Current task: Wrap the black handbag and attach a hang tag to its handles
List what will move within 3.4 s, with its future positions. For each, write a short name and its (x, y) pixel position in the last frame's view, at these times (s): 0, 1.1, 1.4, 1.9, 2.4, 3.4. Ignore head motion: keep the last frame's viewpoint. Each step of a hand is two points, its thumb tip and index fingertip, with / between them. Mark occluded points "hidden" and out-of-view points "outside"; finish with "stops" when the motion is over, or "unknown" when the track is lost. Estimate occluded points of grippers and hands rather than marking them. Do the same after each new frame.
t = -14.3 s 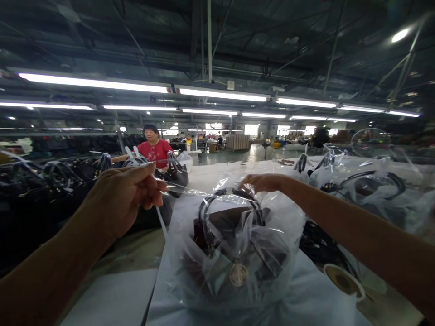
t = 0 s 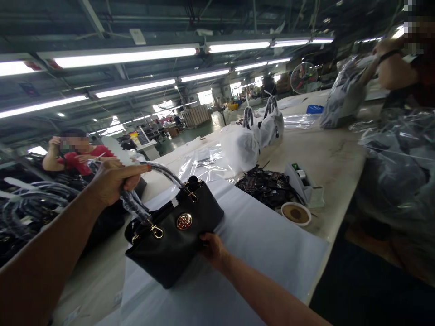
black handbag with gold emblem: (177, 235) (174, 230) (174, 230) (174, 230) (174, 230) (164, 213)
white tissue wrapping sheet: (241, 258) (241, 258) (241, 258) (217, 266) (202, 256) (185, 225)
left hand: (149, 170)/(131, 182) (189, 296)/(183, 254) outside (202, 288)/(210, 282) (159, 230)/(167, 228) (186, 209)/(173, 192)
right hand: (202, 239)/(203, 231) (284, 288)/(266, 267) (294, 261)/(294, 262) (273, 207)/(273, 208) (189, 210)/(188, 213) (148, 177)/(158, 177)

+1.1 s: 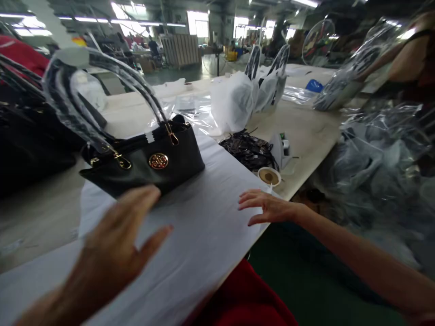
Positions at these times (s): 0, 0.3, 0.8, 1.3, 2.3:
black handbag with gold emblem: (146, 163) (146, 163) (146, 163) (146, 163) (130, 149)
white tissue wrapping sheet: (187, 226) (187, 226) (184, 214) (165, 202) (145, 163)
left hand: (162, 229)/(156, 191) (208, 286)/(205, 253) (175, 224)/(184, 220) (121, 161)/(134, 163) (160, 152)/(143, 128)
right hand: (250, 225)/(238, 211) (260, 208)/(260, 209) (262, 161)/(260, 163) (166, 148)/(164, 151) (98, 84)/(118, 92)

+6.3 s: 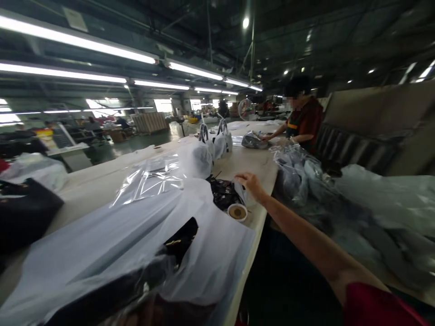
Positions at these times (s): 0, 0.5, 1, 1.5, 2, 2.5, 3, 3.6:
black handbag with gold emblem: hidden hidden hidden (126, 311) outside outside outside (132, 316)
white tissue wrapping sheet: hidden hidden hidden (161, 283) (121, 323) (133, 316) (137, 308) (154, 273)

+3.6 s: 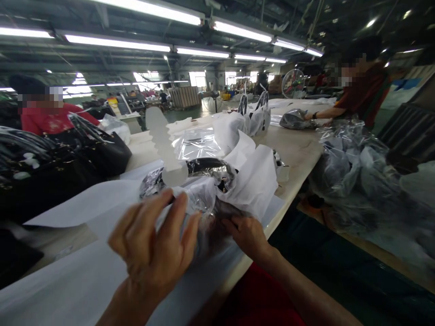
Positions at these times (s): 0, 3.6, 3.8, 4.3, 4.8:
black handbag with gold emblem: (200, 213) (182, 196) stops
white tissue wrapping sheet: (204, 204) (180, 203) stops
black hang tag with string: hidden (256, 161) (245, 179) (237, 188) (243, 198)
left hand: (195, 216)/(184, 193) (221, 222)/(218, 209) (228, 212)/(223, 200) (222, 226)/(225, 224) (209, 229)/(212, 233)
right hand: (225, 221)/(231, 233) (266, 152)/(265, 162) (257, 166)/(257, 178) (246, 174)/(247, 185) (253, 183)/(252, 191)

